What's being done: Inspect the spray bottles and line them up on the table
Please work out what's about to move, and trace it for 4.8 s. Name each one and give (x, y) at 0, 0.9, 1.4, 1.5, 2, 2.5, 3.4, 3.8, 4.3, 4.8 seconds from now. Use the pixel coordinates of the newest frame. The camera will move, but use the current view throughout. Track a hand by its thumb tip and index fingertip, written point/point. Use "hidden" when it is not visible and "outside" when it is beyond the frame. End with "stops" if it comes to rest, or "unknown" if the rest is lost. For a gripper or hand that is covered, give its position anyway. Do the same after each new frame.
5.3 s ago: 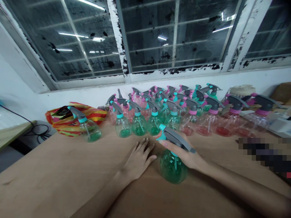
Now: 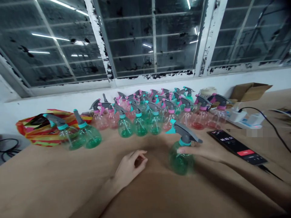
left hand: (144, 160)/(147, 155) (142, 158)/(139, 147) stops

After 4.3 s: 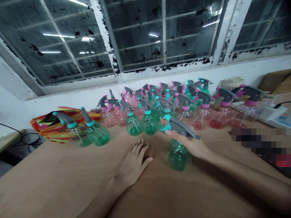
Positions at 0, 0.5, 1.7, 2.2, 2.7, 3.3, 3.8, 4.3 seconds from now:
green spray bottle with grey and teal trigger: (180, 150) (180, 149) (180, 150) (179, 149) (146, 133) (112, 133) (114, 132) (114, 128)
left hand: (152, 158)/(148, 146) (152, 158)/(148, 146) (152, 158)/(148, 146) (152, 158)/(149, 147) (153, 161)/(149, 149) (155, 163)/(150, 151) (155, 163)/(150, 150) (153, 162)/(149, 150)
right hand: (167, 133)/(163, 126) (167, 132)/(165, 130) (167, 131)/(167, 132) (167, 133)/(163, 127) (129, 118)/(131, 116) (94, 122)/(103, 123) (101, 125)/(109, 121) (129, 120)/(134, 117)

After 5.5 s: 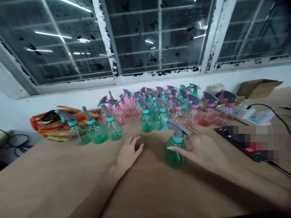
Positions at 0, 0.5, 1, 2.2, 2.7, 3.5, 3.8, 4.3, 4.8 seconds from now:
green spray bottle with grey and teal trigger: (176, 148) (183, 149) (172, 144) (173, 145) (175, 143) stops
left hand: (141, 144)/(141, 138) (148, 151)/(142, 139) (158, 162)/(153, 145) (155, 159)/(151, 143) (152, 156)/(148, 141) stops
right hand: (171, 147)/(177, 137) (174, 141)/(167, 123) (163, 133)/(158, 126) (165, 134)/(159, 126) (166, 129)/(166, 131) (166, 131)/(161, 125) (165, 131)/(162, 127) (166, 131)/(163, 129) (167, 132)/(161, 124)

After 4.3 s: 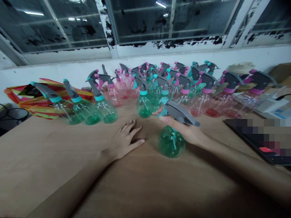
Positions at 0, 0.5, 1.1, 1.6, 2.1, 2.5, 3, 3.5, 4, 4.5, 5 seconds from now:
green spray bottle with grey and teal trigger: (172, 135) (173, 135) (174, 135) (173, 135) (173, 136) (174, 136) (171, 135) (169, 134) (122, 109) (124, 107) (123, 106)
left hand: (143, 142)/(141, 127) (143, 142)/(141, 128) (143, 142)/(141, 128) (143, 142)/(141, 128) (143, 142)/(141, 128) (143, 142)/(141, 128) (143, 142)/(141, 128) (144, 144)/(140, 129) (143, 144)/(140, 132) (112, 129)/(114, 129) (105, 124)/(106, 123)
right hand: (162, 120)/(159, 116) (163, 121)/(157, 110) (162, 118)/(163, 122) (162, 120)/(157, 112) (161, 121)/(157, 116) (163, 118)/(162, 122) unknown

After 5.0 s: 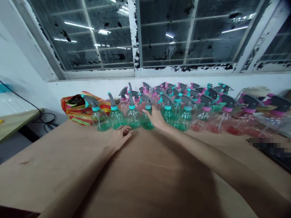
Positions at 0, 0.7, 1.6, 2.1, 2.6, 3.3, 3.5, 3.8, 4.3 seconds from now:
green spray bottle with grey and teal trigger: (167, 115) (166, 115) (190, 147) (213, 149) (201, 138) (202, 139) (202, 138) (202, 139) (205, 140)
left hand: (132, 131)/(132, 130) (159, 145)/(159, 139) (199, 169)/(185, 141) (198, 167)/(190, 140) (175, 149)/(171, 135) stops
right hand: (144, 110)/(149, 105) (170, 113)/(174, 109) (195, 143)/(193, 133) (209, 127)/(202, 124) (195, 119)/(188, 114) (198, 119)/(193, 116) (198, 120)/(192, 116) (198, 120)/(192, 116) (199, 121)/(200, 124)

